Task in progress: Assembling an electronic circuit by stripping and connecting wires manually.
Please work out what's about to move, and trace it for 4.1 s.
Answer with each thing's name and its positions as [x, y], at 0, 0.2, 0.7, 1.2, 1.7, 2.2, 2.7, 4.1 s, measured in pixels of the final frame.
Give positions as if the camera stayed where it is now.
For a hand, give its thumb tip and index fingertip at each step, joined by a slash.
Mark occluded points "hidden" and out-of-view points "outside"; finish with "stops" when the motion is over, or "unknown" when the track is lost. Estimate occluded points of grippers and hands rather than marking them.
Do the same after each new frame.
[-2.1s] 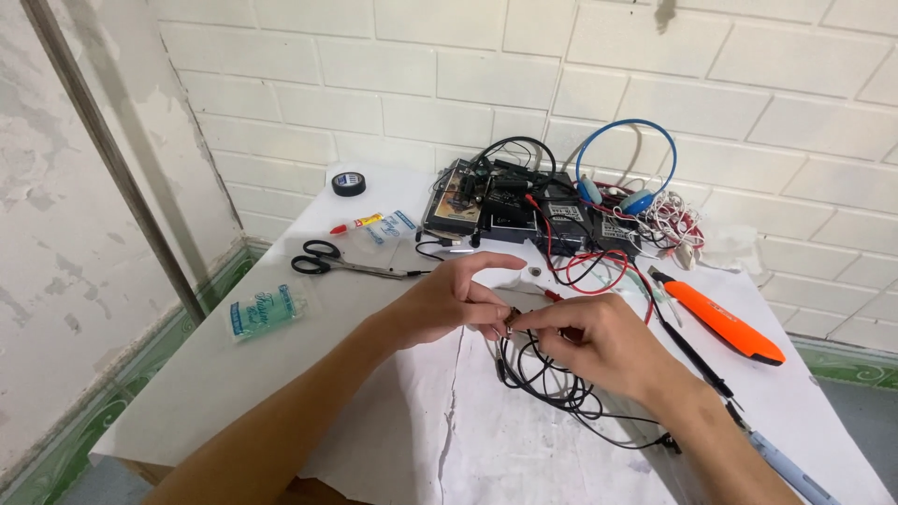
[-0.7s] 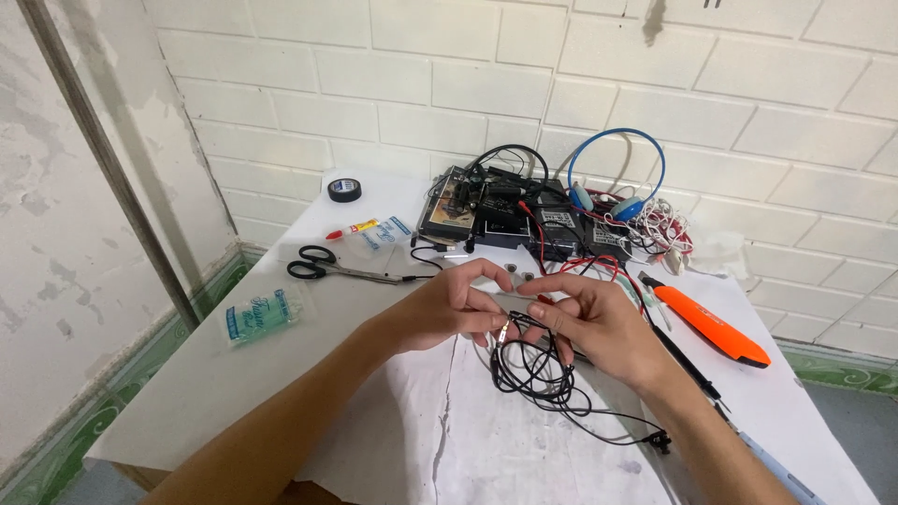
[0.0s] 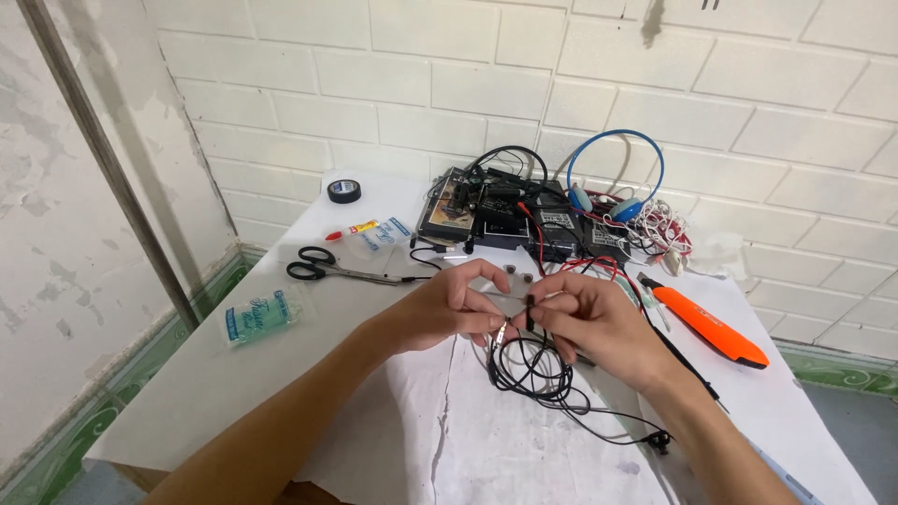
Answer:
small black plastic casing half: [529, 311] [528, 312] [508, 331] [512, 322] [517, 317] [522, 312] [510, 333] [520, 312]
right hand: [536, 321]/[523, 303] [541, 317]/[531, 304] [516, 333]/[510, 323] [528, 316]/[518, 315] [538, 307]/[520, 290] [534, 301]/[532, 292] [519, 317]/[519, 310] [532, 298]/[529, 294]

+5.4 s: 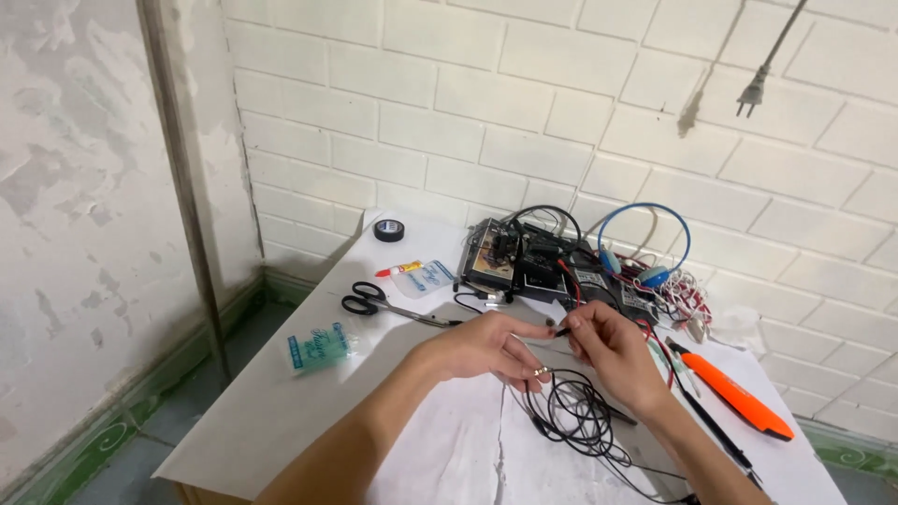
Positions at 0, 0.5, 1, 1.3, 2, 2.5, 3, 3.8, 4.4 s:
small black plastic casing half: [563, 332] [563, 338] [562, 343] [557, 367] [545, 369] [538, 362] [545, 358] [532, 372] [589, 502]
small black plastic casing half: hidden hidden hidden hidden hidden hidden hidden [525, 318] [596, 472]
clear plastic bag with blue print: [424, 279] [424, 279] [424, 279] [424, 279] [433, 271] [439, 266] [404, 264] [403, 275] [403, 275]
left hand: [531, 380]/[554, 338] [540, 387]/[562, 345] [532, 372]/[552, 331] [529, 372]/[545, 321] [465, 287]/[457, 287] [447, 286]/[438, 284] [443, 273]/[443, 271] [519, 329]/[522, 315] [574, 473]/[578, 468]
right hand: [570, 324]/[562, 330] [566, 363]/[563, 358] [569, 354]/[558, 340] [564, 365]/[557, 361] [556, 366]/[547, 366] [555, 365]/[548, 354] [564, 356]/[558, 348] [550, 375]/[539, 368] outside/[611, 494]

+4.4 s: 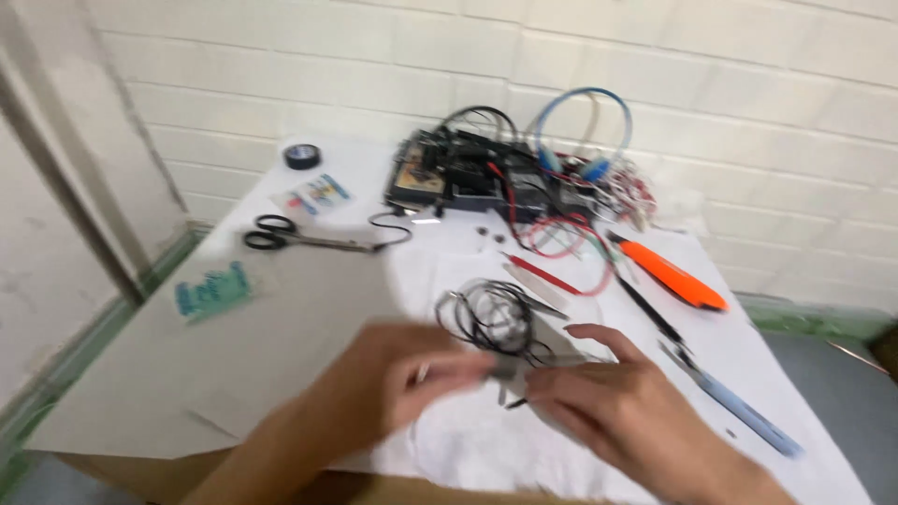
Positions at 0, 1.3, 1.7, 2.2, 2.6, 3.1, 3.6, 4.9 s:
small black plastic casing half: [516, 403] [538, 416] stops
small black plastic casing half: [502, 372] [407, 258] hidden hidden hidden hidden hidden [455, 232]
green packet of cotton swabs: [213, 292] [213, 292] [244, 285] [401, 258] [424, 278] [438, 281] [447, 279] [324, 281]
left hand: [477, 376]/[484, 371] [395, 259]/[404, 266] [294, 288]/[242, 263] [426, 273]/[402, 245] [461, 316]/[425, 260] [478, 321]/[435, 261] [478, 309]/[433, 269] [456, 252]/[459, 237]
right hand: [533, 402]/[525, 392] [592, 283]/[593, 283] [584, 223]/[586, 223] [445, 250]/[425, 230] [452, 271]/[442, 249] [467, 283]/[462, 270] [476, 273]/[472, 259] [493, 234]/[493, 217]

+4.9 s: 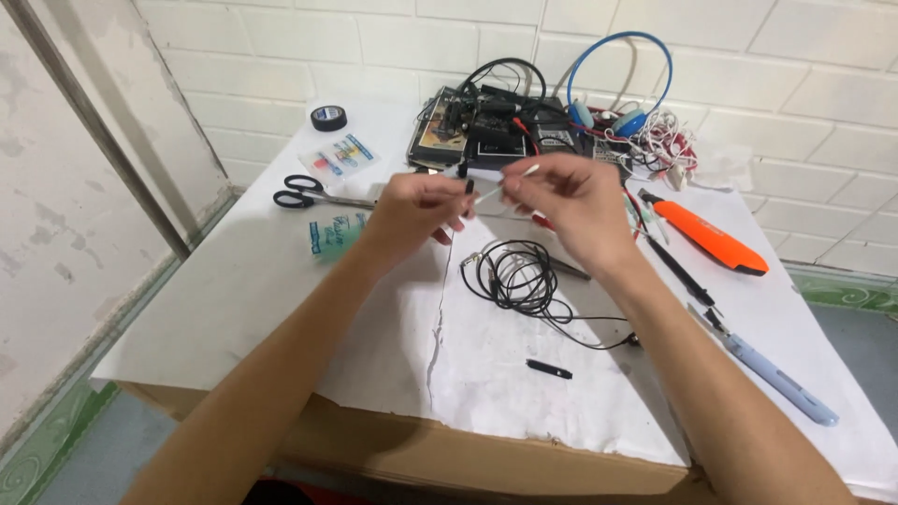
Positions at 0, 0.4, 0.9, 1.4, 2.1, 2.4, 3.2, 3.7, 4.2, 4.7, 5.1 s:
small black plastic casing half: [469, 187] [490, 210] [489, 219] [486, 223] [485, 221] [489, 225] [490, 225] [473, 199] [480, 212] [481, 215] [484, 219]
cotton swab: [505, 185] [515, 186] [512, 190] [511, 195] [518, 193] [518, 199] [522, 195] [492, 216] [500, 199] [493, 232] [503, 201]
left hand: [469, 207]/[473, 193] [482, 233]/[496, 196] [484, 242]/[496, 203] [486, 251]/[492, 212] [485, 241]/[491, 202] [490, 244]/[493, 205] [490, 244]/[495, 208] [478, 225]/[482, 188] [483, 232]/[487, 194] [483, 237]/[487, 199] [487, 240]/[490, 199]
right hand: [504, 187]/[505, 170] [516, 191]/[508, 177] [509, 197]/[507, 180] [509, 202]/[504, 188] [510, 205]/[506, 189] [514, 202]/[509, 188] [516, 198]/[511, 186] [507, 222]/[497, 206] [518, 203]/[504, 193] [509, 239]/[497, 230] [518, 205]/[506, 195]

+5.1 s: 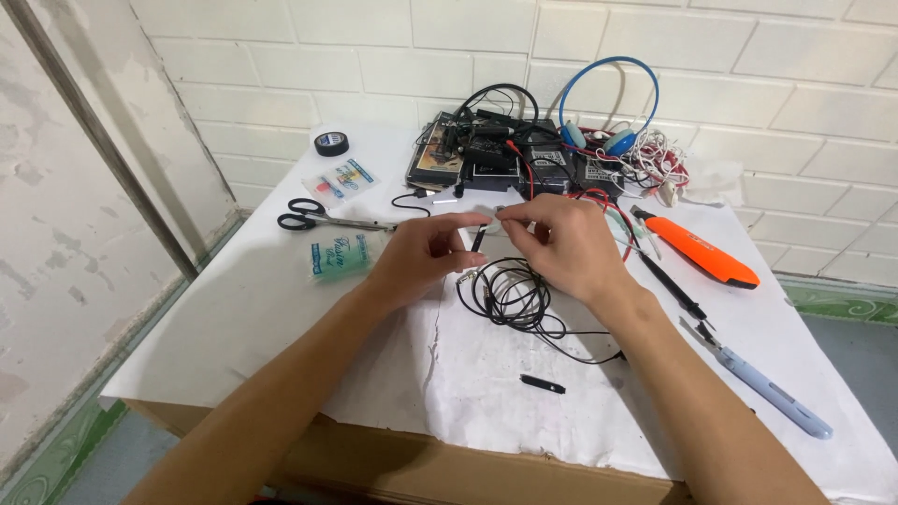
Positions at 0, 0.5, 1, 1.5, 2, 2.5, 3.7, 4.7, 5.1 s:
cotton swab: [495, 222] [480, 245] [489, 229] [473, 248] [484, 238] [474, 257] [487, 227] [479, 237] [484, 245]
left hand: [481, 259]/[484, 219] [472, 251]/[477, 211] [475, 269]/[483, 224] [468, 259]/[470, 214] [477, 270]/[481, 228] [466, 257]/[469, 216] [461, 252]/[461, 246] [453, 251]/[455, 241] [462, 258]/[464, 237]
right hand: [510, 225]/[499, 215] [495, 256]/[482, 246] [506, 228]/[497, 221] [486, 252]/[475, 244] [501, 238]/[493, 234] [487, 259]/[481, 254] [507, 239]/[499, 232] [493, 241]/[488, 234] [494, 249]/[490, 244]

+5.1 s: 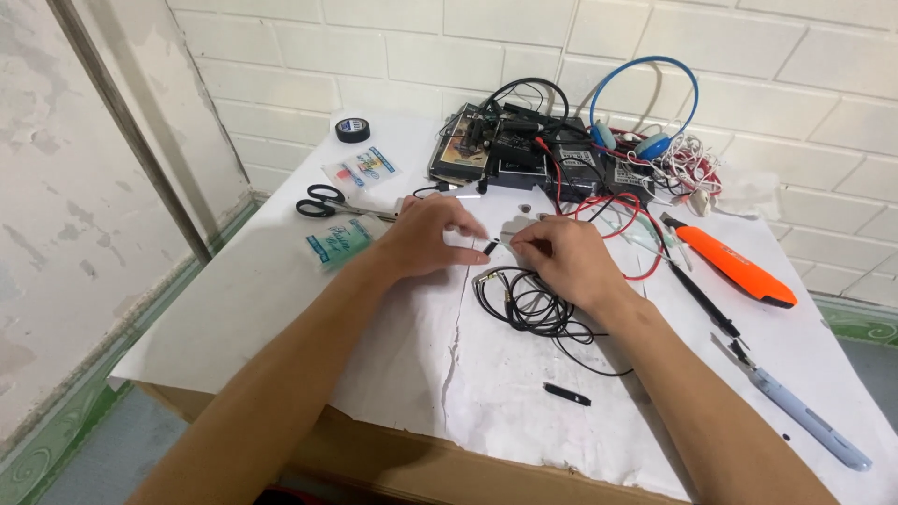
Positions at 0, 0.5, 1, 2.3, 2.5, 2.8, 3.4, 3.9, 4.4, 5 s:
cotton swab: [508, 243] [513, 236] [510, 244] [514, 240] [510, 238] [510, 239] [506, 248] [500, 265] [505, 268] [502, 253]
left hand: [486, 255]/[488, 234] [492, 264]/[498, 221] [491, 268]/[494, 239] [489, 269]/[494, 236] [490, 268]/[493, 237] [494, 263]/[492, 240] [493, 268]/[494, 241] [481, 260]/[488, 246] [484, 254]/[489, 244] [490, 274]/[491, 243]
right hand: [519, 248]/[514, 242] [522, 244]/[515, 237] [516, 252]/[511, 245] [522, 251]/[515, 242] [519, 247]/[512, 239] [522, 246]/[515, 234] [517, 265]/[506, 254] [515, 271]/[506, 261] [512, 271]/[504, 261] [512, 265]/[503, 254]

